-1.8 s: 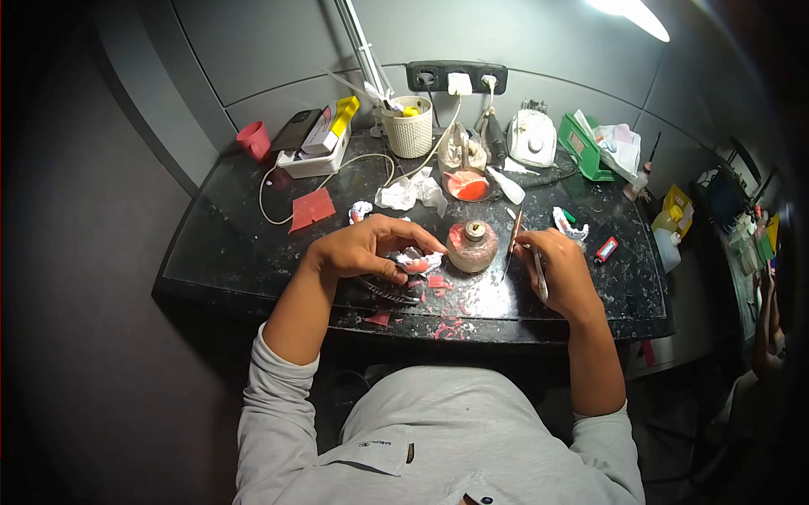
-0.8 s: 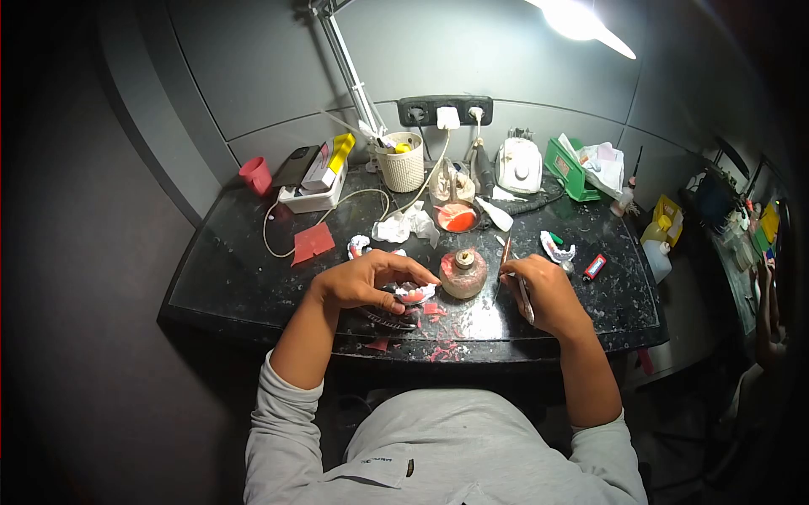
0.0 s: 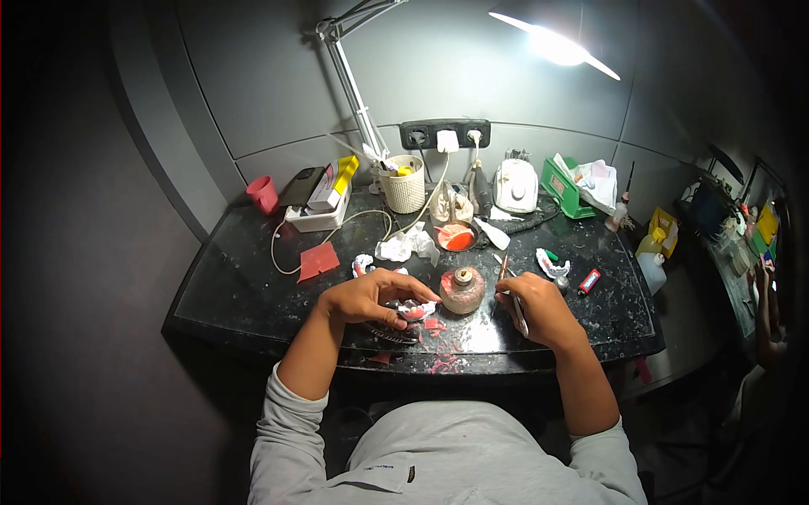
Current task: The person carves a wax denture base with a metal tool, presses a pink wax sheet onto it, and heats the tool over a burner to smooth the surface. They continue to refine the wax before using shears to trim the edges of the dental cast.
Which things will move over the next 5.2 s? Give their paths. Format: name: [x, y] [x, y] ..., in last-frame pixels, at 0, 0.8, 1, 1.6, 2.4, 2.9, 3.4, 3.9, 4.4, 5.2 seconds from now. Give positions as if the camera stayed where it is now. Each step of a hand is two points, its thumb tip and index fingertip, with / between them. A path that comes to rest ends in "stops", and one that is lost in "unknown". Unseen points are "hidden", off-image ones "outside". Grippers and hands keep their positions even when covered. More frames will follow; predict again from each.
white dental cast with pink wax: [416, 311] [417, 312] [416, 312] [411, 289] [397, 258] [363, 270] stops
white horseshoe-shaped dental cast: [551, 266] [551, 266] [551, 266] [551, 266] [551, 266] [551, 266] [551, 266] [551, 266] [540, 268] [499, 296]
flat metal wax knife: [520, 313] [519, 315] [519, 315] [519, 315] [518, 314] [551, 290] [600, 283] [561, 279] [553, 284] [529, 330]

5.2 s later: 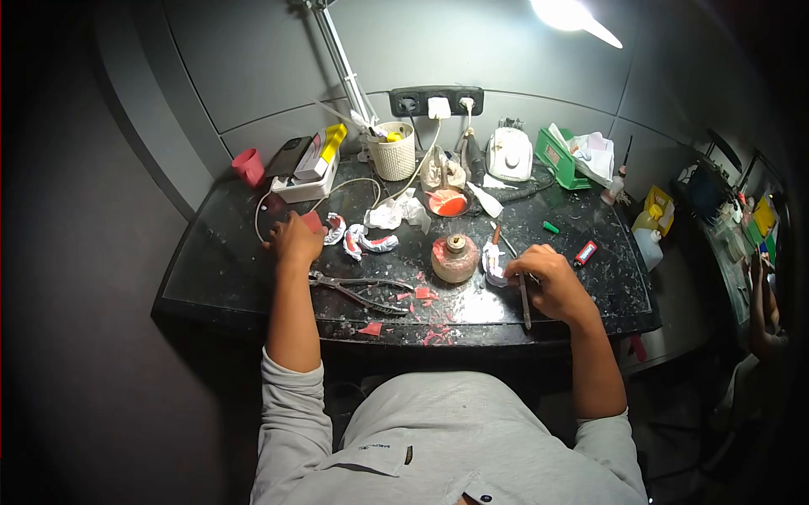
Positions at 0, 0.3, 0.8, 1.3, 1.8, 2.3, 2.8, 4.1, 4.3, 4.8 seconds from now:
flat metal wax knife: [525, 300] [515, 306] [514, 298] [516, 302] [574, 290] [548, 321] [548, 319] [558, 343] [564, 349] [561, 322]
pink wax sheet: [310, 223] [313, 225] [315, 225] [303, 220] [505, 323] [518, 317] stops
left hand: [326, 229]/[293, 215] [320, 228]/[288, 206] [321, 233]/[300, 212] [297, 216]/[284, 197] [481, 312]/[490, 298] [501, 321]/[507, 302] [495, 326]/[509, 309] [497, 319]/[508, 307] stops
right hand: [522, 281]/[511, 274] [515, 286]/[507, 278] [517, 279]/[509, 266] [520, 276]/[513, 261] [546, 264]/[539, 247] [531, 301]/[528, 282] [538, 302]/[532, 286] [538, 329]/[535, 322] [548, 334]/[541, 326] [564, 315]/[558, 297]

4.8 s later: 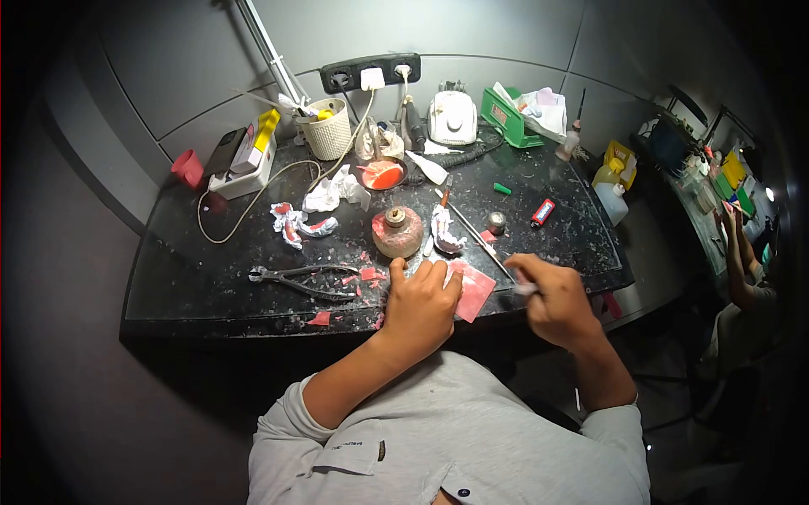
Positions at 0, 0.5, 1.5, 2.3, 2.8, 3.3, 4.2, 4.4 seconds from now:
white horseshoe-shaped dental cast: [446, 231] [446, 231] [436, 281] [322, 254] [325, 258] [322, 258] [329, 260] [329, 261]
flat metal wax knife: [523, 288] [504, 258] [534, 236] stops
pink wax sheet: [470, 292] [413, 289] [366, 279] stops
left hand: [454, 291]/[458, 275] [400, 286]/[408, 275] [437, 312]/[424, 258] [328, 263]/[308, 235] [333, 266]/[313, 236] [331, 265]/[311, 239] [338, 270]/[311, 244] [338, 270]/[312, 244]
right hand: [524, 282]/[515, 263] [503, 263]/[511, 256] [461, 307]/[456, 286] [653, 263]/[660, 258] [620, 269]/[622, 272] [647, 273]/[646, 267] [653, 278]/[654, 267] [669, 292]/[670, 280]

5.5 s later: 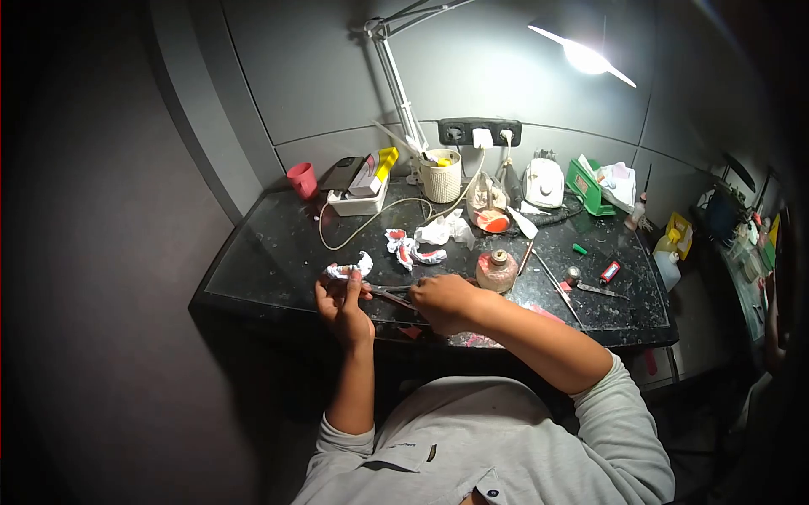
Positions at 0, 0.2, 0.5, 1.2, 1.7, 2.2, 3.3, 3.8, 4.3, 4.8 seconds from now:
white horseshoe-shaped dental cast: [349, 269] [349, 269] [349, 270] [355, 273] [391, 290] [392, 291] [378, 292] [388, 295] [378, 297] [378, 305]
metal plaster shears: [389, 294] [392, 296] [389, 301] [434, 295] [431, 316] [423, 302] [428, 321] [434, 323] [436, 314] [437, 335]
left hand: [354, 270]/[337, 263] [356, 272]/[336, 261] [353, 274]/[327, 257] [353, 281]/[330, 259] [386, 303]/[370, 281] [396, 299]/[383, 279] [373, 292]/[369, 264] [387, 294]/[385, 269] [367, 287]/[378, 269] [333, 259]/[403, 294]
right hand: [433, 310]/[428, 303] [439, 315]/[432, 300] [427, 324]/[416, 290] [452, 326]/[439, 315] [449, 351]/[432, 309] [434, 332]/[442, 330] [441, 348]/[443, 330] [456, 347]/[453, 311] [463, 344]/[455, 310] [457, 359]/[444, 324]

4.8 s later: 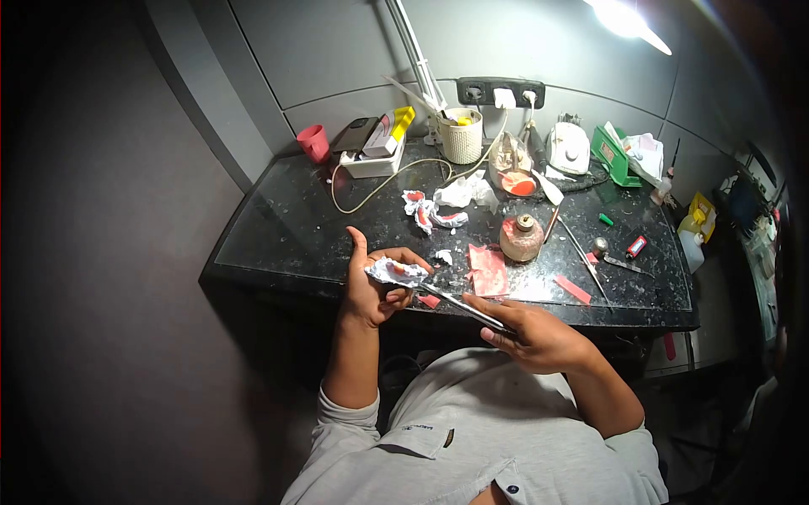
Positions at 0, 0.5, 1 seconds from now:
right hand: [480, 333]/[466, 294] [483, 334]/[469, 311] [479, 331]/[463, 301]

